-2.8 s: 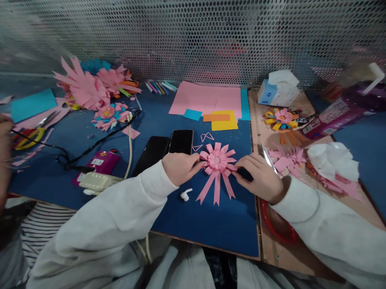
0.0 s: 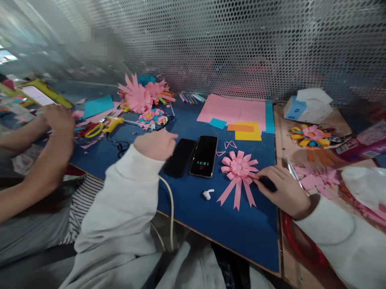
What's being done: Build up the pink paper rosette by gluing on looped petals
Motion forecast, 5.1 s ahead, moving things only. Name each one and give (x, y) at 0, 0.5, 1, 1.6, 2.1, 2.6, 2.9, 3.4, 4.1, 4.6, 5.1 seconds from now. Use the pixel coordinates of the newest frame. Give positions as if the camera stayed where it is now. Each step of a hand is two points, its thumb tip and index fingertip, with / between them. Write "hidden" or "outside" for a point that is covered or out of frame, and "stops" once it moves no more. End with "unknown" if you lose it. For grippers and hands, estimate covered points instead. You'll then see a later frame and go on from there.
yellow hot glue gun: (113, 123) (113, 123) (146, 98) (190, 64) (300, 115) (321, 111) (322, 112) (301, 119) (251, 143) stops
looped pink paper petal: (253, 176) (252, 176) (253, 176) (255, 180) (255, 180) (256, 177) (262, 182) (211, 105) (213, 125) stops
right hand: (256, 179)/(257, 179) (255, 178)/(256, 175) (256, 177)/(256, 174) (267, 173)/(259, 164) (282, 115)/(268, 120) (296, 114)/(286, 119) (299, 116)/(288, 121) (277, 131)/(275, 133) (240, 154)/(246, 169) (238, 155)/(247, 170) (237, 157)/(246, 171)

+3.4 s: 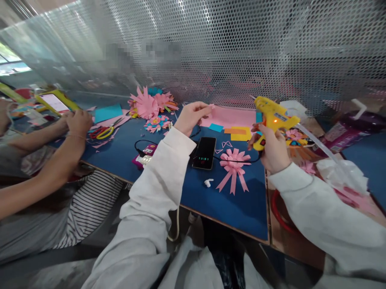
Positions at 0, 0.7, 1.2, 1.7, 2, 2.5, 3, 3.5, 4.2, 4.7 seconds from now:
yellow hot glue gun: (273, 116) (241, 135) (240, 136) (241, 137) (240, 136) (240, 136) (242, 136) (260, 117) (245, 115) (240, 117)
looped pink paper petal: (211, 108) (212, 125) (213, 125) (212, 126) (211, 126) (212, 127) (211, 127) (235, 140) (243, 144) (237, 147)
left hand: (215, 109)/(213, 112) (213, 121)/(209, 125) (214, 122)/(209, 127) (213, 121)/(208, 127) (213, 121)/(208, 127) (213, 122)/(208, 127) (213, 122)/(208, 127) (237, 133)/(232, 135) (246, 138)/(243, 142) (243, 140)/(238, 144)
right hand: (258, 126)/(257, 128) (233, 144)/(238, 155) (232, 145)/(239, 156) (231, 146)/(238, 157) (232, 146)/(239, 157) (231, 146)/(238, 156) (233, 146)/(238, 153) (251, 124)/(243, 126) (247, 131)/(247, 144) (244, 139)/(241, 138)

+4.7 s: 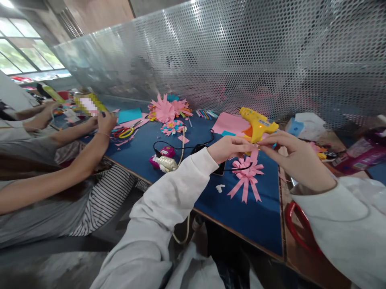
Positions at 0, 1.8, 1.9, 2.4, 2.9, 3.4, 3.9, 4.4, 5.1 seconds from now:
yellow hot glue gun: (258, 125) hidden (177, 125) stops
looped pink paper petal: (254, 154) (271, 168) (272, 170) (273, 175) (269, 179) (265, 175) (263, 175) (262, 173) (261, 173)
right hand: (262, 147)/(258, 145) (280, 169)/(281, 172) (280, 170)/(280, 173) (282, 175)/(277, 175) (279, 179)/(274, 175) (272, 178)/(271, 177) (270, 179)/(269, 177) (268, 177)/(266, 175) (266, 176)/(265, 174)

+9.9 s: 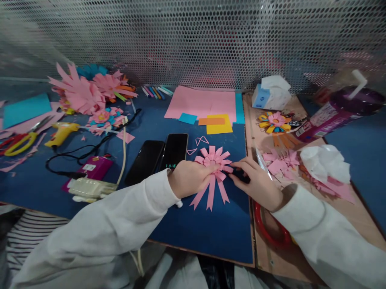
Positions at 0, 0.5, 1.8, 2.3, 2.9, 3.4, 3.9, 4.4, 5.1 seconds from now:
pink paper rosette: (214, 162) (213, 162) (213, 161) (213, 161) (215, 159) (211, 145) (223, 174) (222, 178) (228, 176)
left hand: (210, 172)/(219, 166) (209, 172)/(218, 167) (216, 173)/(211, 168) (215, 171)/(212, 167) (214, 166)/(212, 163) (201, 142)/(201, 147) (219, 163)/(212, 172) (220, 168)/(215, 178) (223, 176)/(222, 173)
right hand: (232, 173)/(229, 166) (233, 173)/(230, 167) (238, 176)/(235, 175) (237, 177)/(231, 173) (239, 172)/(236, 163) (241, 168)/(242, 151) (236, 171)/(232, 165) (230, 177)/(230, 173) (240, 175)/(243, 179)

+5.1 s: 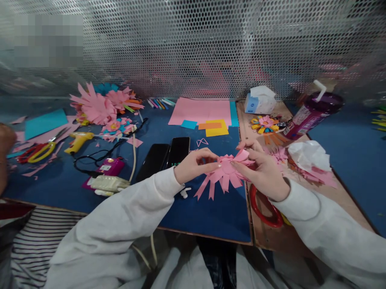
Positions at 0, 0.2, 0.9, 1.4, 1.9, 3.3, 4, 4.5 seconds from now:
pink paper rosette: (226, 169) (225, 163) (215, 154) (214, 157) stops
left hand: (221, 165)/(220, 164) (220, 166)/(216, 165) (211, 160)/(212, 158) (206, 158)/(208, 156) (214, 173)/(213, 164) (206, 169)/(207, 173) (208, 167)/(208, 169) (208, 167)/(207, 167)
right hand: (233, 162)/(237, 166) (231, 164)/(232, 163) (240, 154)/(235, 151) (232, 161)/(226, 155) (227, 166)/(222, 158) (225, 173)/(223, 172) (226, 173)/(223, 170) (228, 172)/(222, 169)

